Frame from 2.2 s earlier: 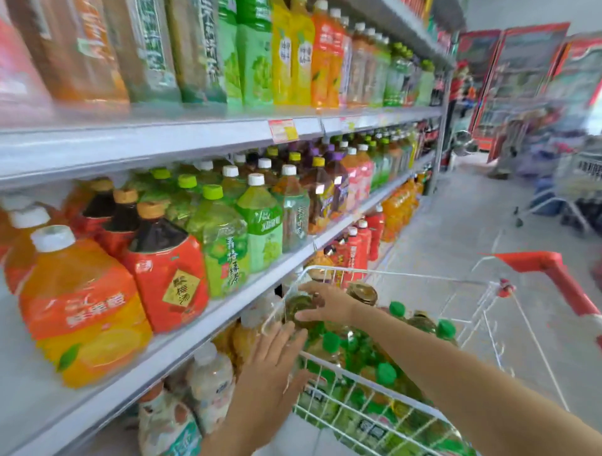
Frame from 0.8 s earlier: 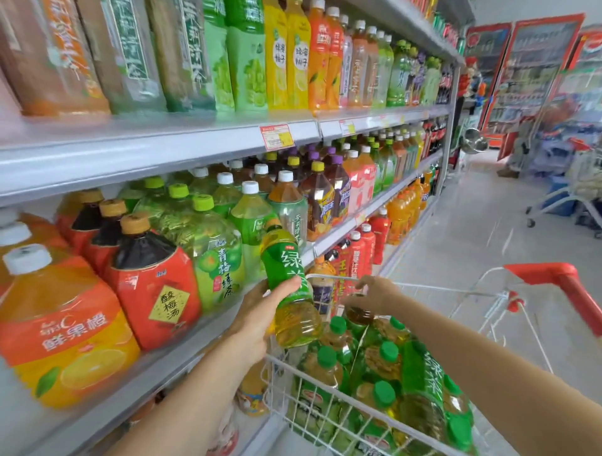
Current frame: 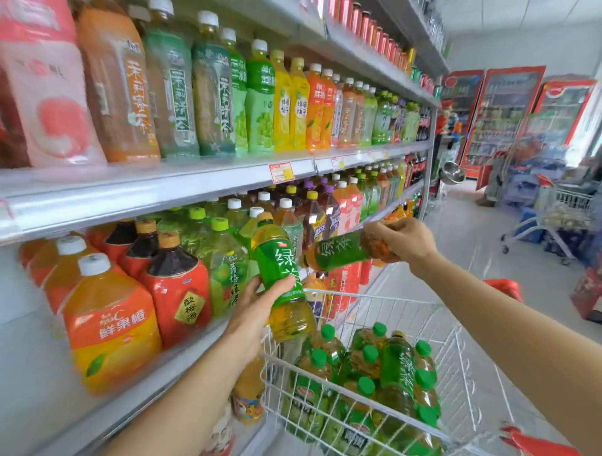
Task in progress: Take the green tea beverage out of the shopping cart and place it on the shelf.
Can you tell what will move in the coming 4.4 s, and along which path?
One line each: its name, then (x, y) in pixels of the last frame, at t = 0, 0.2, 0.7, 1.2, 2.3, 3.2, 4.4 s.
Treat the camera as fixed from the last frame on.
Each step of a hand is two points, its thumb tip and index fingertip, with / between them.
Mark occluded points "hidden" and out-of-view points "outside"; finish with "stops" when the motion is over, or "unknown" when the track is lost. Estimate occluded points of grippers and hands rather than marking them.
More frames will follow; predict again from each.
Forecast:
green tea bottle with yellow cap: (280, 280) (268, 260) outside hidden hidden hidden hidden
green tea bottle with yellow cap: (348, 249) (334, 232) (92, 192) outside outside hidden hidden
green tea bottle with yellow cap: (396, 373) (396, 373) (396, 373) (396, 373) (396, 373) (396, 373) (345, 264)
left hand: (299, 273)/(281, 266) (284, 253)/(268, 233) (2, 192)/outside unknown
right hand: (362, 222)/(376, 240) (363, 218)/(366, 235) (131, 270)/(146, 210) outside outside (316, 276)/(319, 266) (336, 261)/(357, 211)

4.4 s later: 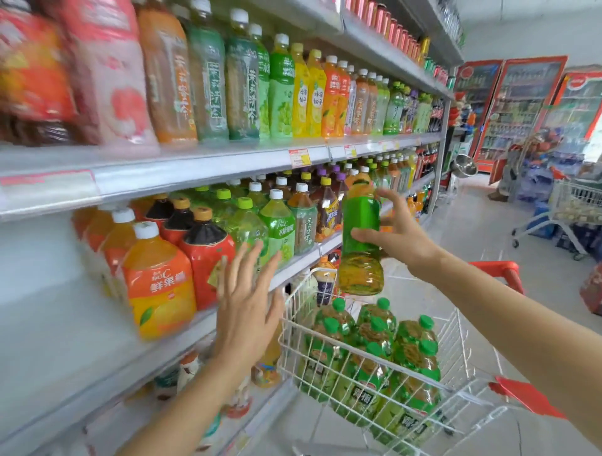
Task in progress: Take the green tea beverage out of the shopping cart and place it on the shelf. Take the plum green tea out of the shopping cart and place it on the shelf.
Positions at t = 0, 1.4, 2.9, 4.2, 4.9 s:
green tea bottle with yellow cap: (361, 235) outside hidden outside outside
plum green tea bottle with green cap: (335, 322) hidden (329, 271) (218, 282) outside
plum green tea bottle with green cap: (322, 359) (322, 359) (322, 359) (325, 260) (51, 318)
left hand: (279, 285)/(278, 253) outside (336, 282)/(318, 255) (233, 284)/(207, 257) outside
right hand: (353, 233)/(372, 191) outside (333, 234)/(327, 227) (324, 219)/(335, 214) (68, 264)/(78, 244)

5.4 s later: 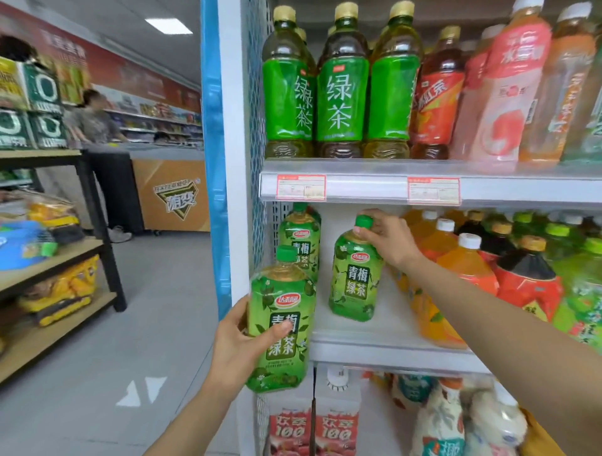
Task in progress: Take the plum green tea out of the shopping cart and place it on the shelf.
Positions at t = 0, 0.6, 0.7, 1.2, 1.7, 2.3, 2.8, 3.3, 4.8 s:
plum green tea bottle with green cap: (280, 324) (292, 309) (292, 309) (346, 282) (383, 267) (382, 255) (382, 234) stops
plum green tea bottle with green cap: (357, 271) (343, 254) (340, 252) (342, 243) stops
left hand: (293, 330)/(277, 302) (305, 317)/(288, 289) (307, 317)/(289, 289) (360, 287)/(338, 254) (327, 364)/(327, 325) (328, 359)/(328, 322) (422, 343)/(426, 332) outside outside
right hand: (353, 230)/(359, 216) (341, 263)/(357, 222) (339, 262)/(357, 231) (346, 271)/(343, 233) (372, 257)/(388, 226) (379, 244)/(396, 218) (444, 266)/(436, 258) outside outside

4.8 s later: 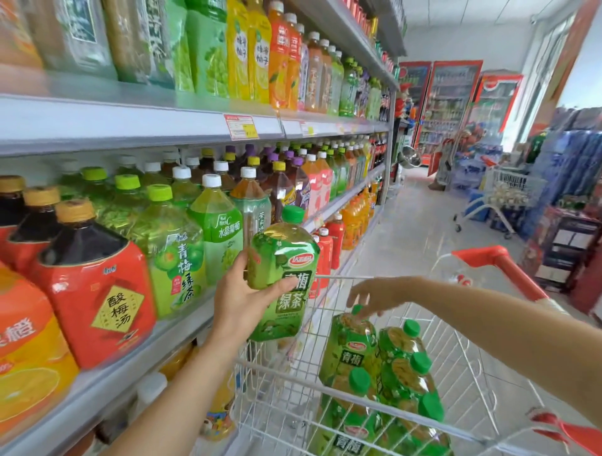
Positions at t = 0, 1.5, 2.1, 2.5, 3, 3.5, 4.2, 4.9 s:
plum green tea bottle with green cap: (350, 350) (77, 308) outside outside outside outside outside outside
right hand: (355, 318)/(349, 307) (77, 175)/(56, 153) outside outside unknown

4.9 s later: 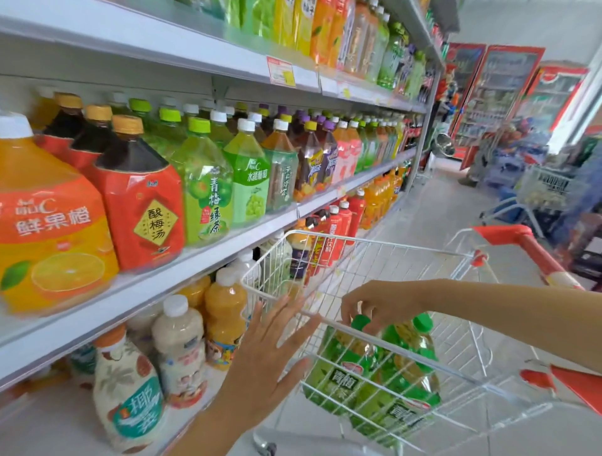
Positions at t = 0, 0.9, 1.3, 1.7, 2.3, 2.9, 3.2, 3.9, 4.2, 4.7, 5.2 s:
plum green tea bottle with green cap: (342, 367) (368, 255) (357, 248) (351, 244) (307, 148) hidden hidden hidden hidden hidden hidden
plum green tea bottle with green cap: (404, 309) (404, 309) (404, 309) (401, 308) (383, 231) (29, 218) outside outside outside outside outside
left hand: (310, 350)/(317, 311) (385, 274)/(354, 235) (370, 270)/(344, 233) (367, 264)/(342, 231) (321, 195)/(277, 152) outside unknown
right hand: (355, 337)/(345, 323) (388, 224)/(376, 215) (417, 300)/(402, 282) (411, 310)/(405, 293) (391, 200)/(386, 184) (23, 99)/(23, 78) outside outside outside unknown

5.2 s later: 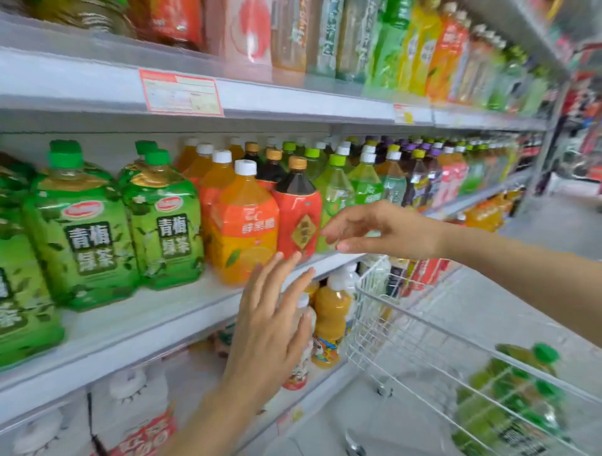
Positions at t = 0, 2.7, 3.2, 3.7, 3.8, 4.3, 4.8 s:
plum green tea bottle with green cap: (513, 376) (421, 276) (344, 202) (56, 280) (6, 296) outside (48, 293)
plum green tea bottle with green cap: (508, 425) (507, 362) (465, 234) (220, 240) (176, 235) (85, 263) (81, 212)
left hand: (308, 305)/(310, 266) (473, 265)/(440, 227) (399, 195)/(355, 154) (78, 285)/outside (15, 316)/outside outside (41, 308)/outside
right hand: (337, 248)/(324, 237) (537, 350)/(516, 324) (481, 184)/(475, 174) (238, 202)/(231, 176) (198, 195)/(192, 168) (94, 217)/(81, 196) (108, 147)/(80, 127)

